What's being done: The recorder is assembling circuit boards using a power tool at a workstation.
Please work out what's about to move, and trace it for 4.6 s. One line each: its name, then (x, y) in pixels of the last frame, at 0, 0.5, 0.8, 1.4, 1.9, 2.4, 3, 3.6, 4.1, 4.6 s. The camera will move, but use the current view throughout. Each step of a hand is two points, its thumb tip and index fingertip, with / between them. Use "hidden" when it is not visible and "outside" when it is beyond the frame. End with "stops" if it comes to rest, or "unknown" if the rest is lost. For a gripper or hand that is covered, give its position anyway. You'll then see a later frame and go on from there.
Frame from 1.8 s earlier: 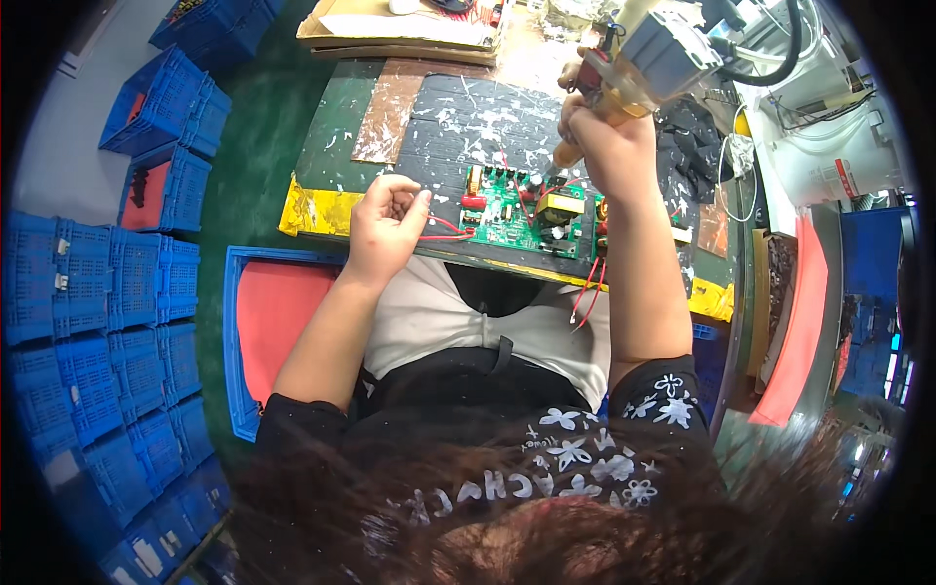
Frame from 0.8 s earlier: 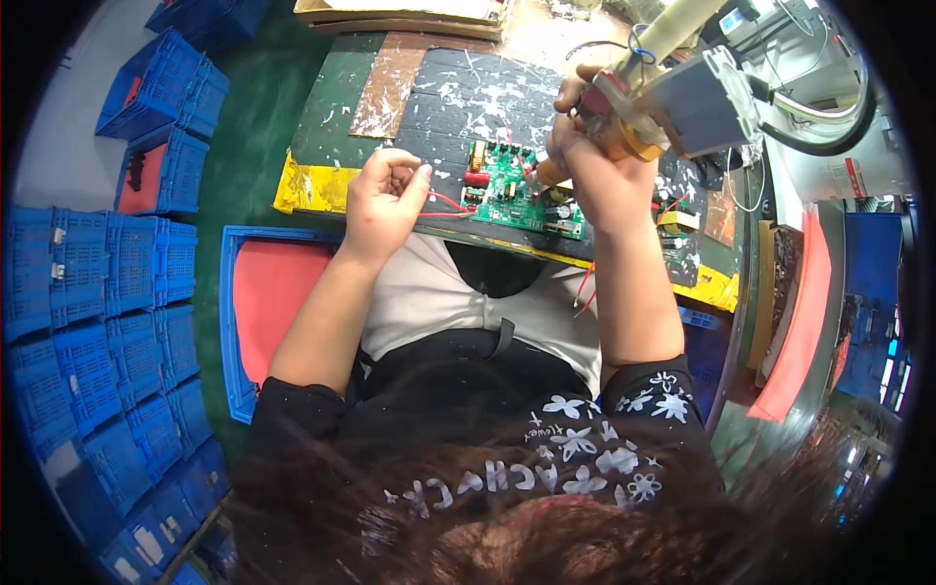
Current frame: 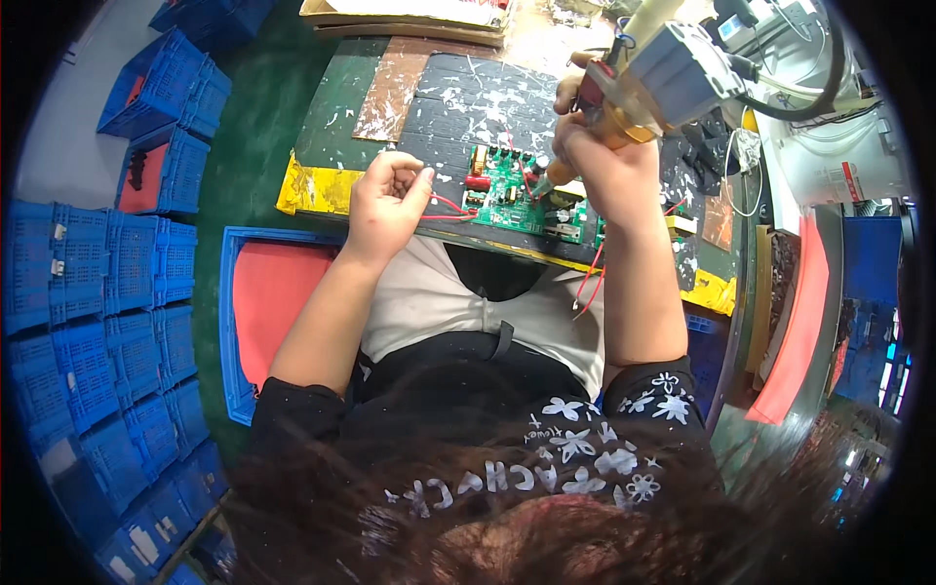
hanging glue dispenser gun: (626, 105) (621, 109) (595, 100) (610, 122) (609, 136) (617, 146) (592, 121) (596, 127) (589, 133) (650, 130)
left hand: (427, 177)/(419, 170) (430, 175)/(421, 169) (428, 178)/(421, 170) (426, 178)/(419, 170) (427, 178)/(419, 169) (425, 179)/(420, 169) (431, 195)/(432, 185) stops
right hand: (568, 136)/(573, 62) (550, 133)/(562, 54) (531, 129)/(536, 58) (545, 133)/(555, 79) (541, 157)/(552, 87) (547, 167)/(563, 89) (515, 147)/(527, 73) (498, 156)/(523, 62) (505, 163)/(527, 79) (569, 157)/(590, 91)

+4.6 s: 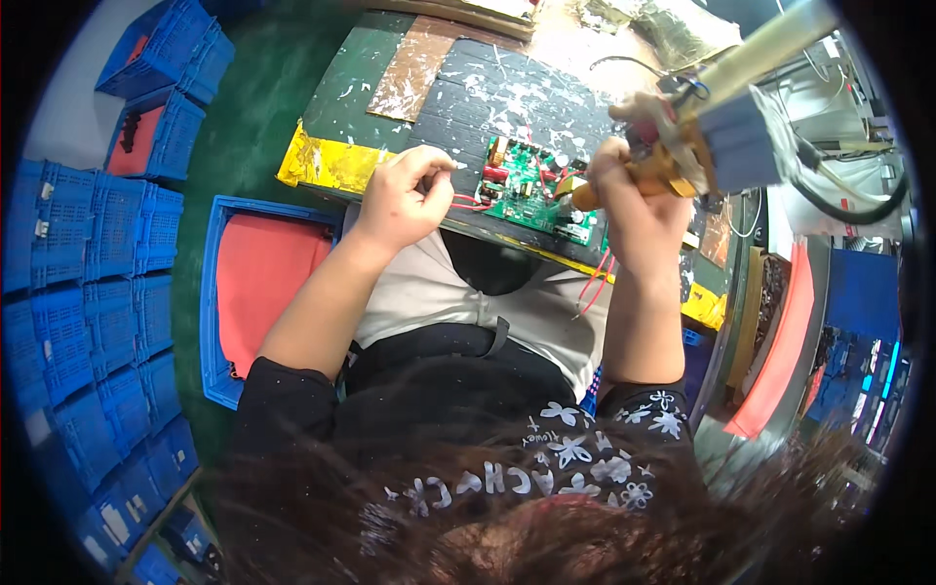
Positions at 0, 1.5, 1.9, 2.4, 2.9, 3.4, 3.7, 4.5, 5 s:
hanging glue dispenser gun: (679, 146) (709, 187) (791, 194) stops
green circuit board with red wires: (537, 192) (537, 192) (537, 192) (512, 212) (661, 339) (609, 345) (606, 346) (614, 328) (615, 326)
left hand: (440, 174)/(447, 170) (435, 172)/(440, 167) (424, 167)/(431, 156) (315, 106)/(357, 102) (310, 92)/(348, 93) stops
right hand: (599, 161)/(627, 100) (647, 183)/(682, 125) (570, 141)/(604, 93) (546, 210)/(560, 198) (674, 357)/(670, 362) (619, 353)/(618, 355) (610, 360)/(611, 363) (618, 338)/(624, 335) (616, 337)/(624, 332)

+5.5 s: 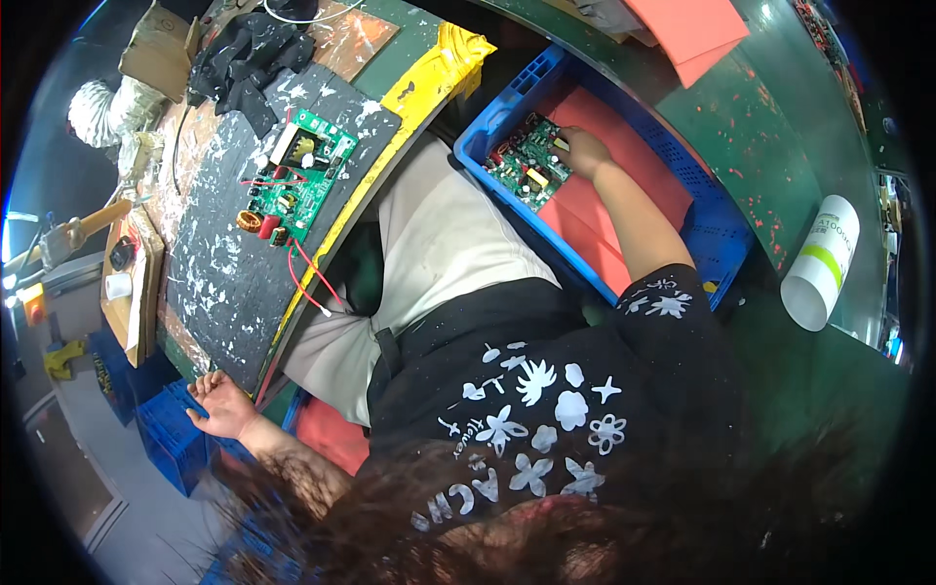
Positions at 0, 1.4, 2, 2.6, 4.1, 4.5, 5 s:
hanging glue dispenser gun: (64, 238) (64, 238) (64, 238) (64, 238) (105, 286) (120, 277) (121, 280)
green circuit board with red wires: (298, 178) (248, 295) (249, 296) (241, 296) (225, 317) stops
left hand: (188, 413)/(190, 391) (208, 374)/(205, 368) (213, 366)/(209, 361) (219, 359)/(216, 356) unknown
right hand: (554, 151)/(557, 136) (254, 267)/(250, 233) (206, 252)/(187, 203) (258, 259)/(258, 236) (142, 307)/(120, 297) (154, 299)/(126, 290) (151, 296)/(121, 289)

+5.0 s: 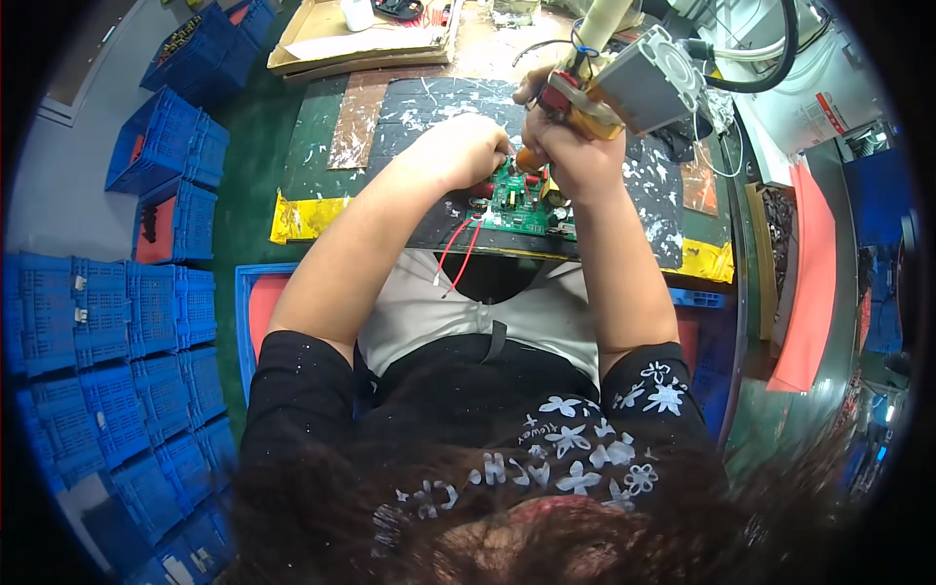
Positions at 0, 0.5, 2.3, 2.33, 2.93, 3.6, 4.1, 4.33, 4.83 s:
hanging glue dispenser gun: (591, 102) (583, 98) (596, 114) (596, 114) (590, 112) (596, 109) (575, 74) (561, 68) (592, 78)
left hand: (498, 159)/(502, 157) (486, 155)/(497, 157) (428, 190)/(431, 179) stops
right hand: (545, 123)/(533, 76) (535, 119)/(522, 77) (542, 145)/(533, 84) (541, 147)/(532, 86) (541, 142)/(529, 84) (553, 133)/(542, 81) (539, 104)/(528, 66) (528, 105)/(515, 72) (553, 112)/(535, 68)

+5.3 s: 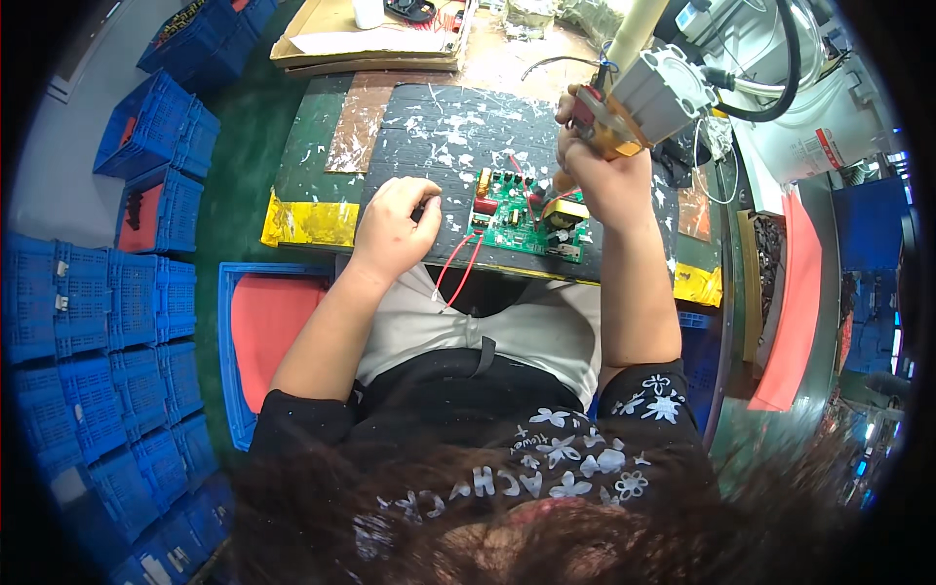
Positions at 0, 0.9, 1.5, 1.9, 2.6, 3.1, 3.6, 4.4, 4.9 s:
hanging glue dispenser gun: (614, 120) (620, 94) (613, 144) (614, 147) (622, 138) (640, 154) (578, 138) (589, 155) (581, 166)
right hand: (566, 149)/(565, 93) (580, 128)/(567, 74) (566, 169)/(566, 100) (567, 170)/(569, 105) (576, 163)/(574, 91) (584, 174)/(594, 95) (533, 162)/(530, 91) (536, 178)/(544, 103) (528, 193)/(535, 118)

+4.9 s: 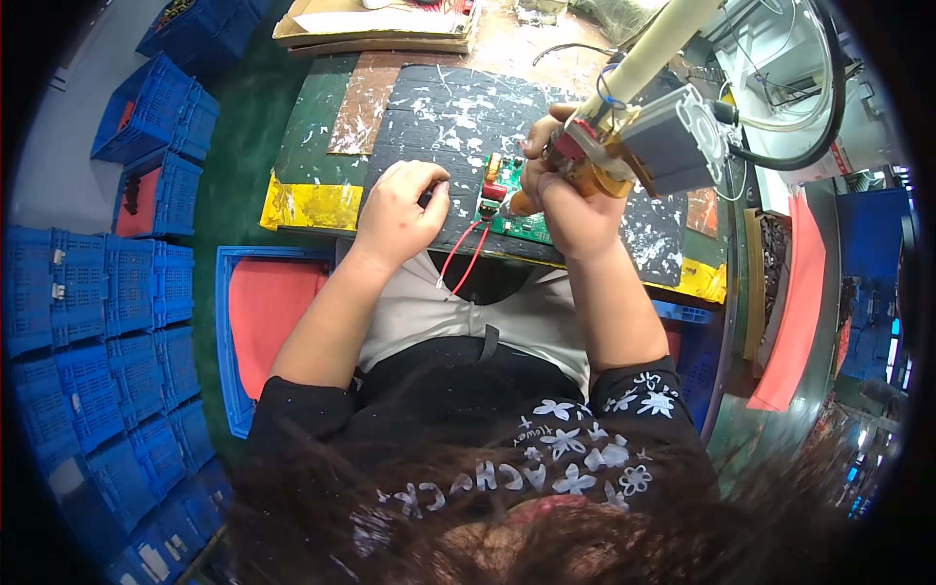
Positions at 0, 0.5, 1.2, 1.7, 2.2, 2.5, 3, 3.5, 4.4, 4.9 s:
hanging glue dispenser gun: (597, 155) (584, 130) (609, 122) (580, 131) (672, 172) (673, 184) (649, 164) (671, 182) (578, 43) (578, 43)
green circuit board with red wires: (528, 211) (528, 211) (528, 211) (528, 211) (535, 207) (536, 203) (539, 208) (541, 208) (533, 199) (567, 285)
right hand: (541, 180)/(551, 104) (524, 152)/(534, 79) (518, 142)/(537, 55) (509, 161)/(509, 82) (593, 183)/(618, 107) (609, 197)/(628, 122) (594, 194)/(613, 116) (616, 194)/(642, 126) (560, 193)/(584, 164) (606, 304)/(612, 298)

